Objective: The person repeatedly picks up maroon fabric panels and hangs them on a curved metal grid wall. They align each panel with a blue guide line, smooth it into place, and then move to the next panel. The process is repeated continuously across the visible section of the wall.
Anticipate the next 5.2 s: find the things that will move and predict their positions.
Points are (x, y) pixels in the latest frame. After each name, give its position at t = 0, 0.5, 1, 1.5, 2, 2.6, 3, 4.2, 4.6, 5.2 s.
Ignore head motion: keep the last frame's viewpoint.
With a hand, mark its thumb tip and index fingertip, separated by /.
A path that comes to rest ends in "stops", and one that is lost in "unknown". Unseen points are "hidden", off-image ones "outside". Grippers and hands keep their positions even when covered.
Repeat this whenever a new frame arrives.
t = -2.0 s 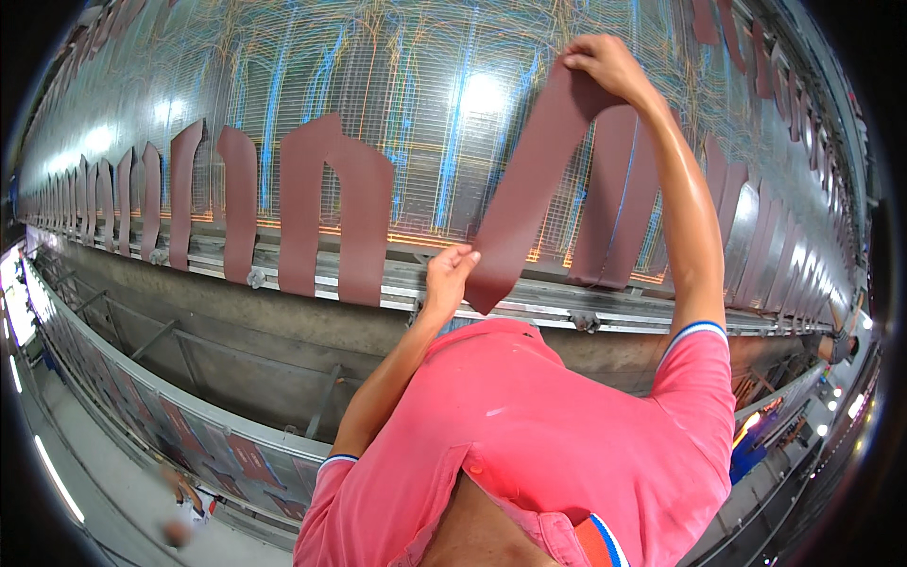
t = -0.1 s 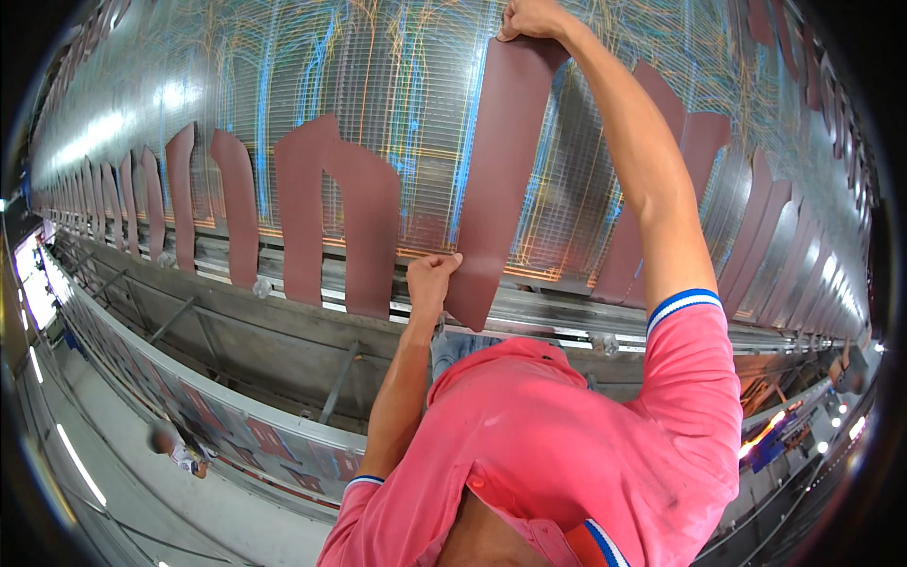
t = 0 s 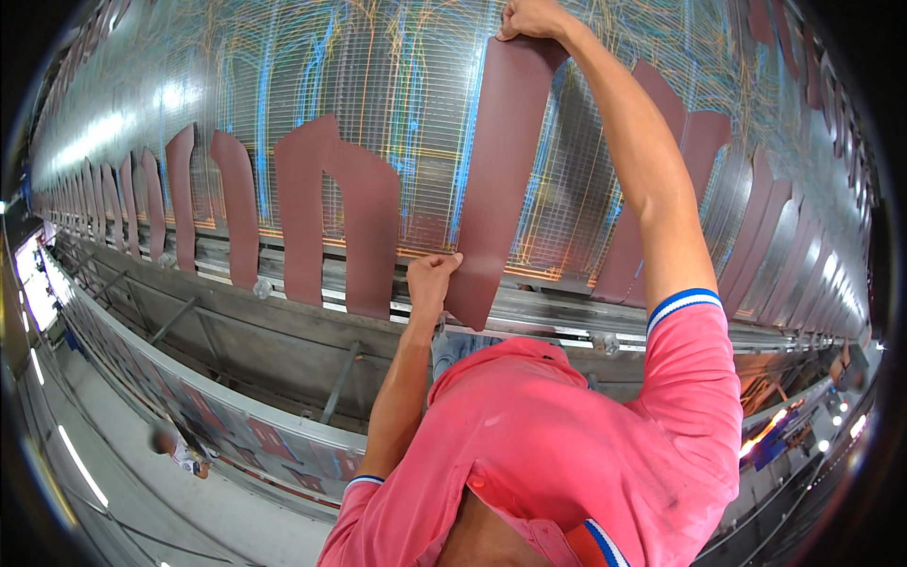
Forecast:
right hand: (507, 36)/(512, 28) (506, 34)/(512, 24) (510, 33)/(514, 24) (498, 34)/(499, 24) (498, 33)/(500, 24) (510, 32)/(515, 24) (516, 30)/(518, 22) (508, 36)/(514, 26) (494, 56)/(512, 30) (482, 79)/(499, 35)

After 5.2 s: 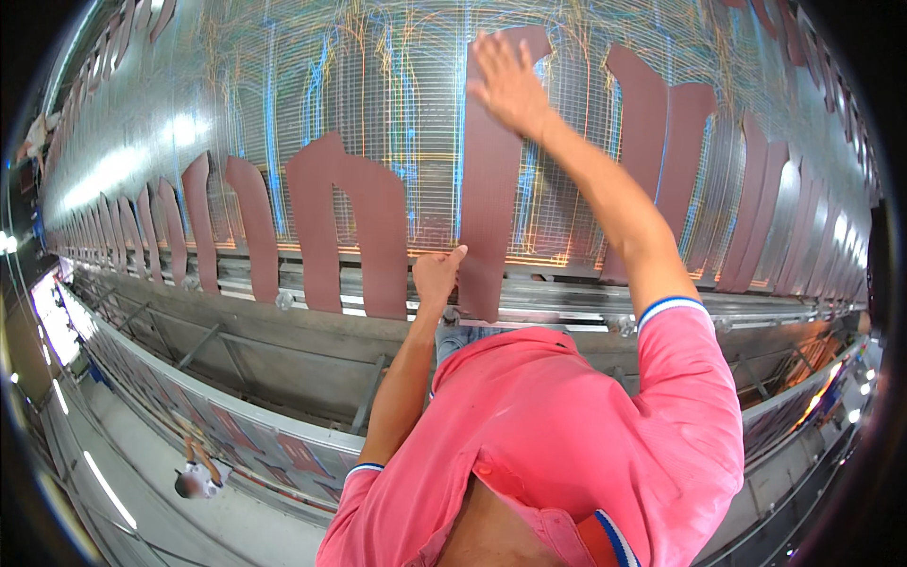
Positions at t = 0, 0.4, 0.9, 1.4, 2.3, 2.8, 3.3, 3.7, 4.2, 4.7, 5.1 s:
long maroon fabric panel: (490, 163) (496, 150) stops
long maroon fabric panel: (381, 231) (381, 231) (387, 240) (406, 254) (444, 218) (439, 211) (438, 216) (418, 201) (428, 168) stops
left hand: (462, 251)/(455, 267) (472, 288)/(472, 276) (380, 243)/(368, 230) (400, 198)/(408, 208) (444, 69)/(431, 71) (431, 98)/(434, 87) (421, 92)/(425, 93) (416, 61)/(415, 60) (446, 46)/(438, 40) (456, 43)/(444, 39) (454, 44)/(444, 34)
right hand: (467, 85)/(477, 41) (478, 308)/(483, 279) (419, 278)/(431, 274) (417, 280)/(415, 275) (445, 289)/(455, 284) (451, 300)/(456, 297) (456, 301)/(461, 297) (443, 307)/(443, 303) (448, 259)/(446, 264) (453, 257)/(450, 264) (458, 258)/(454, 271)

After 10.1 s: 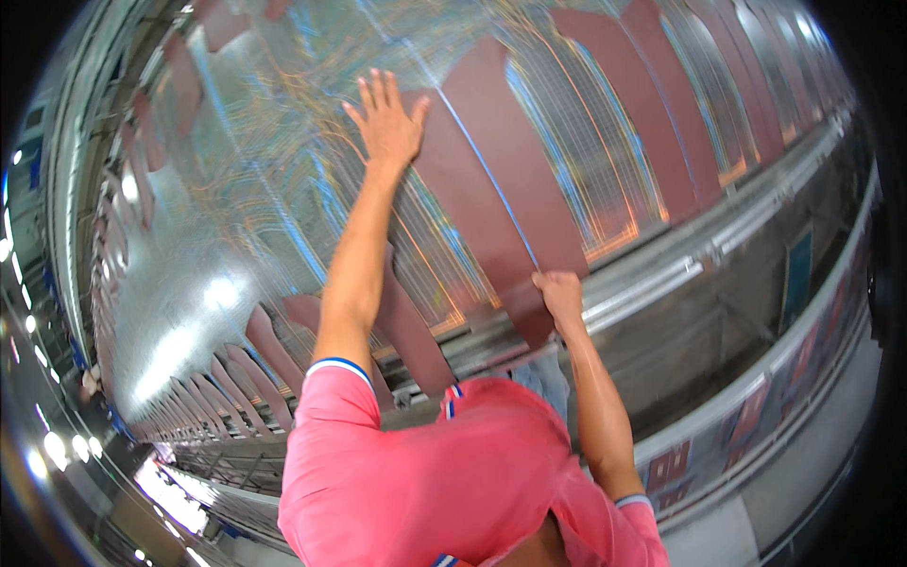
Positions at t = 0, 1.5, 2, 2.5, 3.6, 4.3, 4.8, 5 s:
long maroon fabric panel: (475, 213) (479, 217) (456, 238) stops
long maroon fabric panel: (407, 326) (407, 326) (397, 315) (406, 312) (380, 324) (372, 276) (360, 272) (360, 271)
left hand: (433, 105)/(392, 76) (539, 308)/(516, 292) (421, 339)/(406, 338) (428, 349)/(412, 327) (417, 390)/(413, 373) (414, 328)/(417, 323) (401, 334)/(406, 331) (401, 334)/(409, 335)
right hand: (536, 276)/(539, 291) (563, 279)/(563, 262) (552, 250)/(562, 241) (438, 297)/(442, 298) (384, 266)/(373, 272) (315, 174)/(319, 168) (303, 169)/(311, 162) (304, 170)/(312, 161)

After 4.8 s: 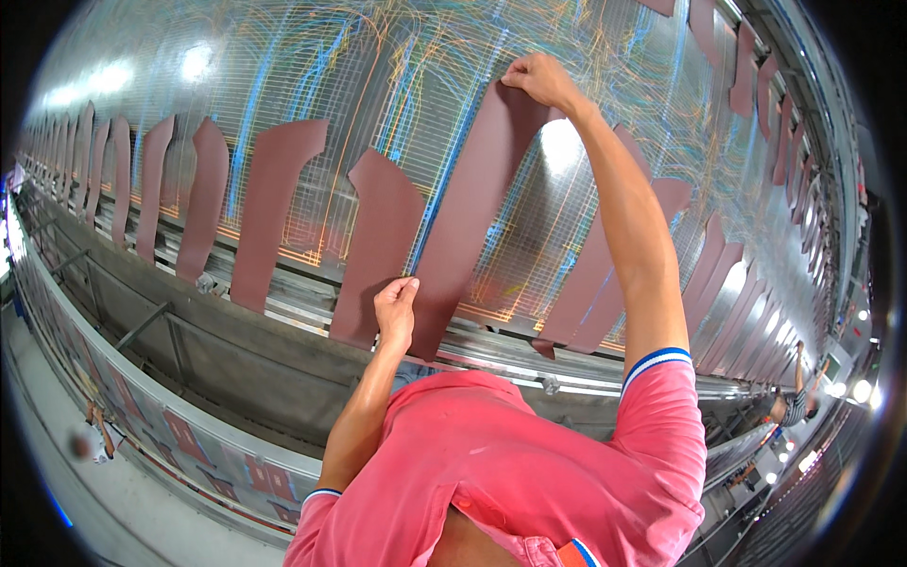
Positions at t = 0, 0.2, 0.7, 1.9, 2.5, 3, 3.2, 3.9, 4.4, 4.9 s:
right hand: (505, 78)/(511, 81) (500, 79)/(509, 80) (498, 82)/(510, 79) (503, 78)/(514, 76) (499, 78)/(511, 76) (496, 76)/(505, 72) (513, 78)/(523, 75) (509, 80)/(518, 77) (500, 76)/(517, 66) (488, 104)/(516, 68)

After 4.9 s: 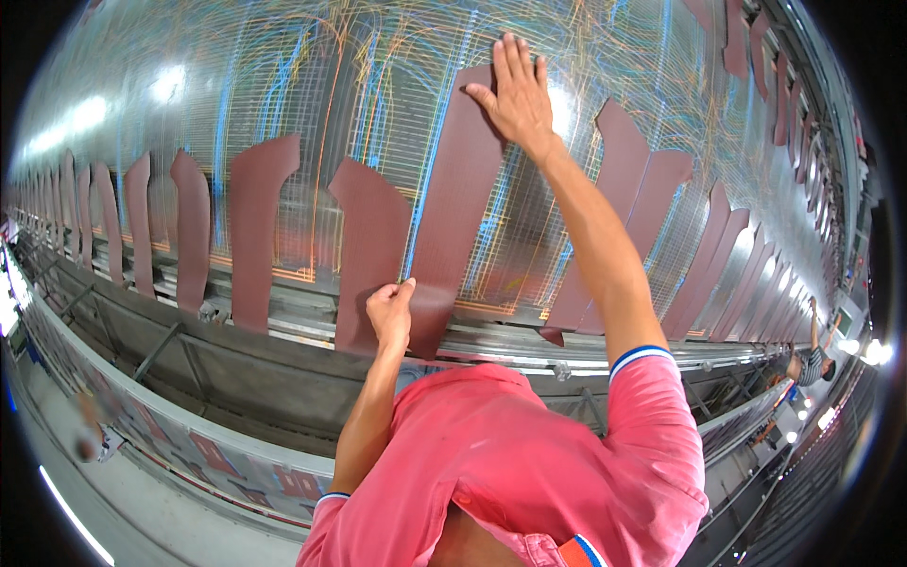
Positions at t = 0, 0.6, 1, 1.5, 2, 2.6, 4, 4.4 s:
long maroon fabric panel: (456, 201) (454, 193) (466, 178) stops
long maroon fabric panel: (371, 251) (371, 251) (375, 248) (377, 279) (364, 258) (373, 224) (394, 190) (395, 188)
left hand: (410, 277)/(410, 294) (398, 303)/(384, 299) (359, 281)/(341, 270) (358, 262)/(368, 262) (358, 140)/(370, 131) (398, 116)/(398, 97) (449, 61)/(434, 54) (450, 62)/(435, 55)
right hand: (468, 90)/(494, 48) (426, 355)/(420, 322) (414, 315)/(431, 302) (378, 338)/(380, 330) (378, 344)/(376, 338) (370, 312)/(373, 305) (404, 296)/(400, 302) (402, 293)/(399, 300)

